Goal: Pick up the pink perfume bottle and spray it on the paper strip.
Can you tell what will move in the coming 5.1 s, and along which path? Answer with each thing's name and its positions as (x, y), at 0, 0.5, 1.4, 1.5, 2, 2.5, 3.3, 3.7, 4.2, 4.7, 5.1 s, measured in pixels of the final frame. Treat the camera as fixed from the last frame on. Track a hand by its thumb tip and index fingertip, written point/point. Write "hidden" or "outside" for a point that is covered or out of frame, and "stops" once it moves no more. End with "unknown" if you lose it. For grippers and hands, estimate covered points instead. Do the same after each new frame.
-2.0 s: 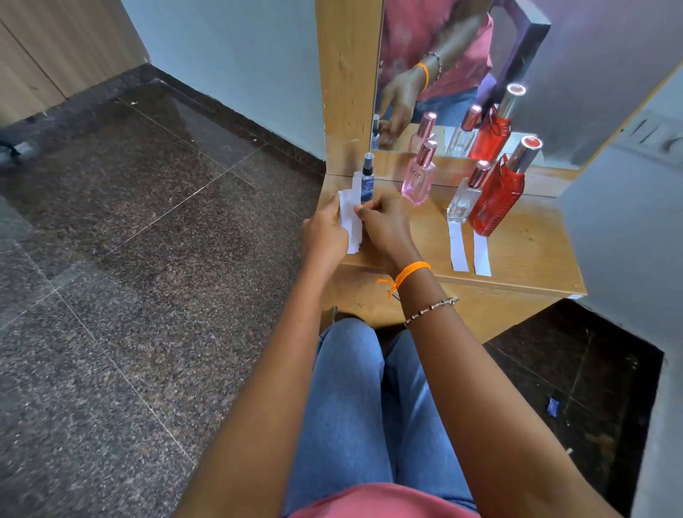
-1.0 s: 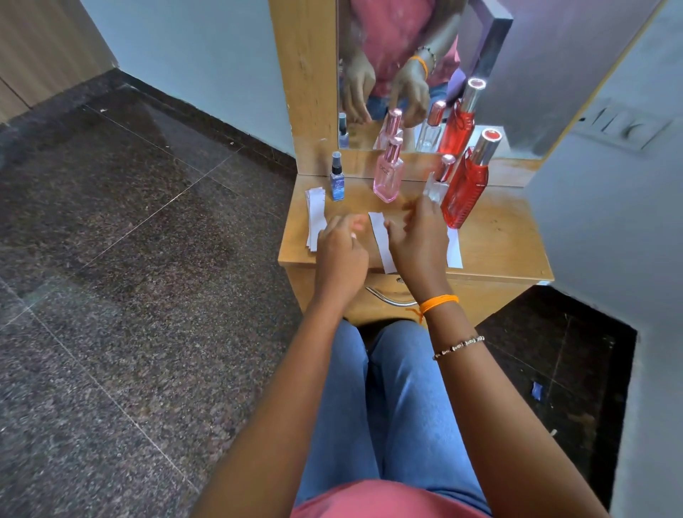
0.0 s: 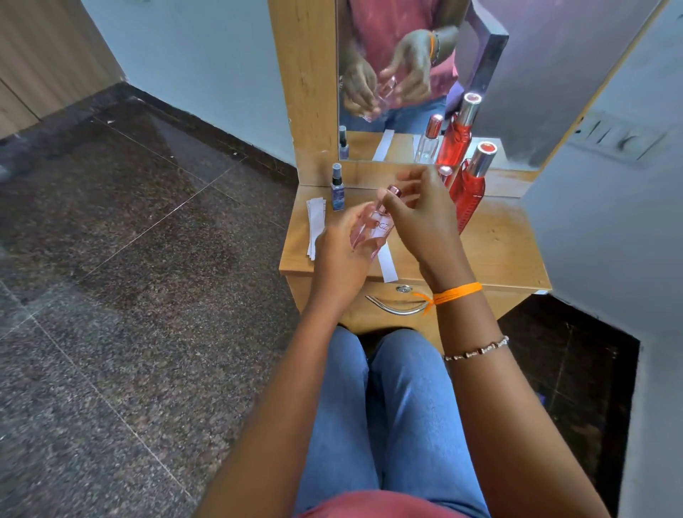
pink perfume bottle: (371, 228) (352, 242) (417, 235) (426, 231) (444, 214) (445, 211) (456, 237) (436, 232) (428, 238) (429, 240) (477, 258)
white paper strip: (385, 257) (385, 257) (385, 257) (388, 253) (389, 241) (386, 245) (396, 255) (405, 254) (405, 250) (405, 251) (432, 273)
left hand: (382, 233)/(375, 199) (361, 240)/(359, 216) (380, 219)/(379, 206) (387, 239)/(377, 214) (379, 244)/(384, 223) (380, 245)/(379, 232) (397, 237)/(395, 228) (402, 238)/(401, 227) (405, 239)/(400, 228) (406, 241)/(400, 230) (436, 249)/(430, 235)
right hand: (379, 189)/(392, 179) (394, 188)/(381, 180) (422, 245)/(433, 203) (431, 243)/(444, 197) (440, 227)/(475, 166) (450, 218)/(471, 167) (434, 241)/(444, 196) (438, 245)/(418, 196) (438, 254)/(411, 215) (436, 257)/(410, 221) (449, 246)/(460, 236)

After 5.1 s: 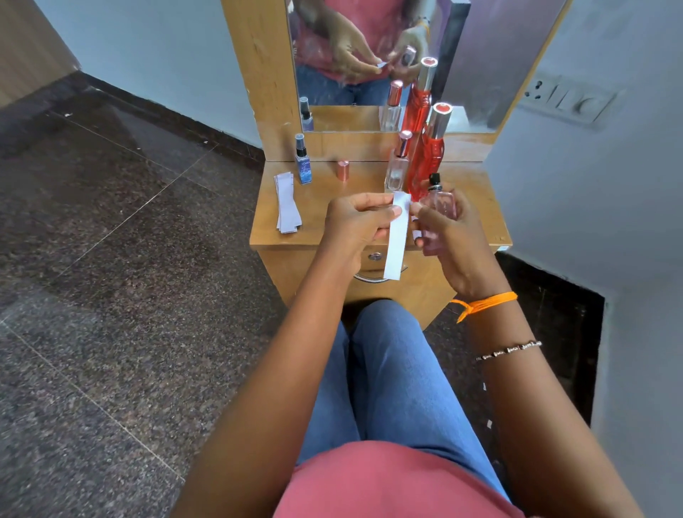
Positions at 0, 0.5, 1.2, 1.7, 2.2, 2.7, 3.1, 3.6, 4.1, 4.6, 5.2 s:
pink perfume bottle: (438, 217) (484, 187) (474, 185) (415, 232) (408, 223) (428, 212) (437, 180) (447, 144) (449, 154) (462, 166) (463, 173)
metallic pink bottle cap: (343, 170) (343, 170) (343, 170) (344, 167) (392, 181) (432, 164) (455, 124) (471, 78) (472, 95) (489, 113) (472, 135)
white paper strip: (397, 235) (452, 211) (445, 210) stops
left hand: (398, 211)/(392, 198) (426, 207)/(427, 207) (370, 187)/(367, 170) (346, 164)/(344, 165) (391, 166)/(396, 180) (397, 201)/(406, 210) (429, 218)/(423, 198) (433, 183)/(424, 162) (435, 193)/(424, 170) (448, 203)/(446, 181) (407, 217)/(417, 207)
right hand: (410, 207)/(420, 196) (463, 190)/(474, 178) (458, 194)/(469, 177) (399, 241)/(402, 218) (385, 230)/(400, 193) (406, 187)/(421, 146) (460, 127)/(444, 102) (487, 75)/(480, 43) (485, 95)/(477, 61) (469, 157)/(465, 129) (461, 156)/(459, 150)

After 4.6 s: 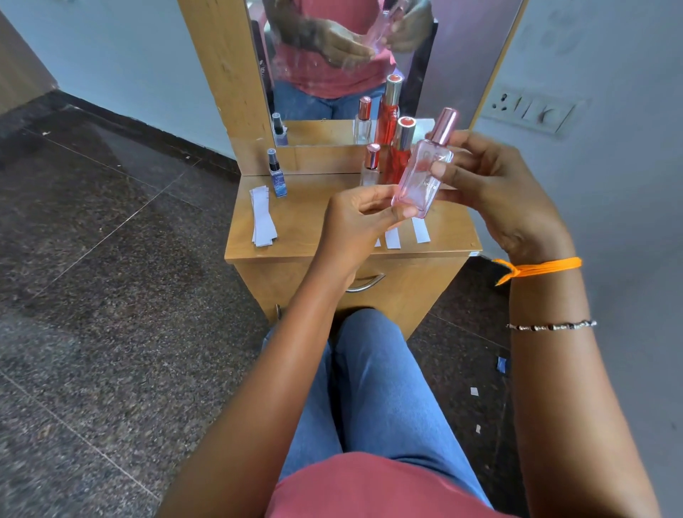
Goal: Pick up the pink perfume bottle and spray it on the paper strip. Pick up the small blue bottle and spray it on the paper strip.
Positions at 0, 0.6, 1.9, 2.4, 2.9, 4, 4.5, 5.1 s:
metallic pink bottle cap: (444, 126) (437, 146) (426, 148) stops
left hand: (413, 211)/(411, 191) (378, 227)/(388, 216) (375, 233)/(389, 223) (277, 229)/(287, 210) (246, 242)/(250, 216) (273, 241)/(258, 216) (268, 240)/(259, 217) (266, 239)/(255, 219)
right hand: (430, 168)/(425, 141) (427, 166)/(427, 160) (427, 172)/(418, 152) (321, 225)/(313, 223) (260, 213)/(266, 212) stops

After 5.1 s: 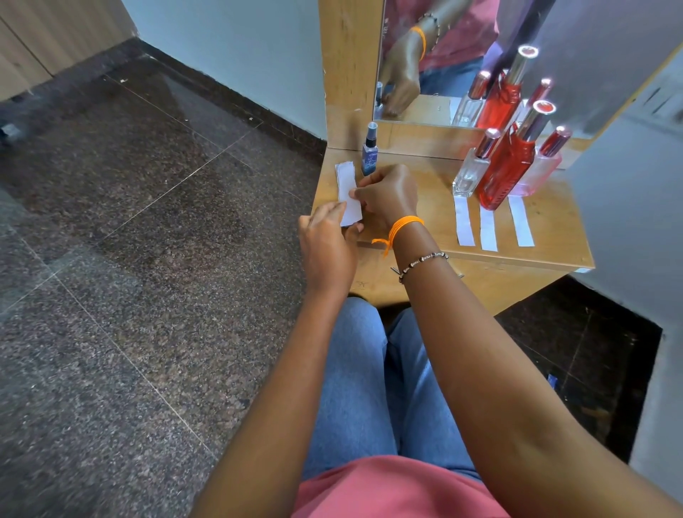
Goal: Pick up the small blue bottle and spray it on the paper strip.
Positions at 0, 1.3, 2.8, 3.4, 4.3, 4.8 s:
white paper strip: (349, 193) (404, 226) (404, 226) (404, 226) (400, 220) (436, 225)
small blue spray bottle: (369, 155) (377, 168) (407, 217) (451, 196) (482, 202) (477, 212)
small clear cap: (372, 128) (388, 137) (445, 226) (447, 226) stops
left hand: (352, 221)/(343, 198) (357, 181)/(357, 158) (410, 207)/(426, 187) (417, 176)/(424, 163) (408, 200)/(406, 200) (434, 221)/(440, 212)
right hand: (351, 193)/(358, 188) (378, 179)/(392, 145) (445, 233)/(443, 215) (445, 212)/(448, 190) (485, 183)/(468, 166) (461, 217)/(456, 175)

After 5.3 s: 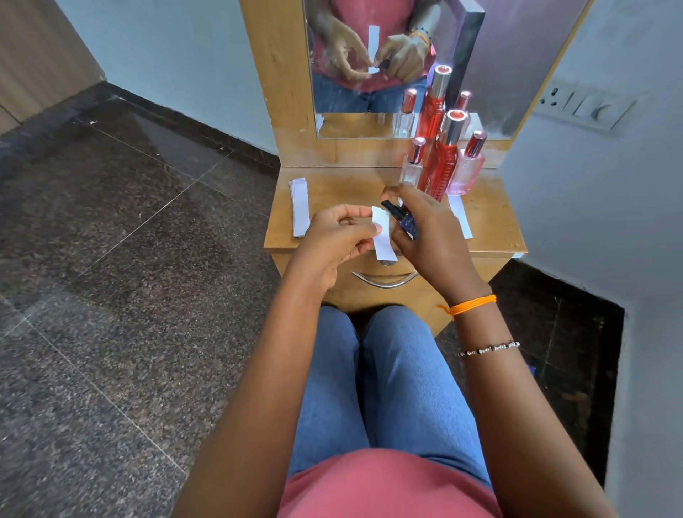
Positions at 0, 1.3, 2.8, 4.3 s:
white paper strip: (383, 234) (359, 226) (356, 246) (387, 241)
small blue spray bottle: (404, 221) (425, 215) (410, 225) (416, 241)
small clear cap: (388, 224) (388, 224) (396, 206) (409, 224)
left hand: (381, 226)/(377, 212) (359, 211)/(348, 193) (393, 205)/(395, 210) (359, 233)/(370, 215)
right hand: (395, 229)/(383, 195) (422, 227)/(412, 187) (403, 235)/(389, 197) (390, 249)/(398, 241)

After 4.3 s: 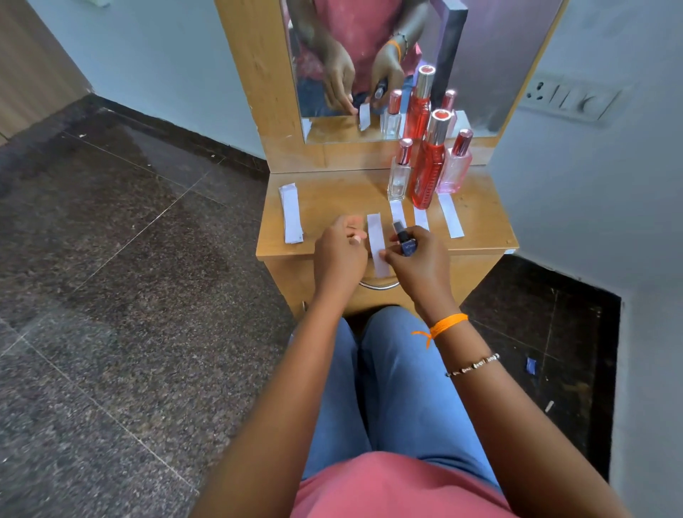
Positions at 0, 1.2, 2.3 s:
white paper strip: (377, 245) (484, 208) (486, 211)
small blue spray bottle: (407, 242) (519, 207) (479, 174)
small clear cap: (398, 226) (515, 194) (487, 152)
left hand: (349, 238)/(360, 218) (449, 230)/(481, 201) (426, 226)/(453, 205)
right hand: (381, 251)/(389, 244) (501, 206)/(510, 204) (479, 178)/(474, 158)

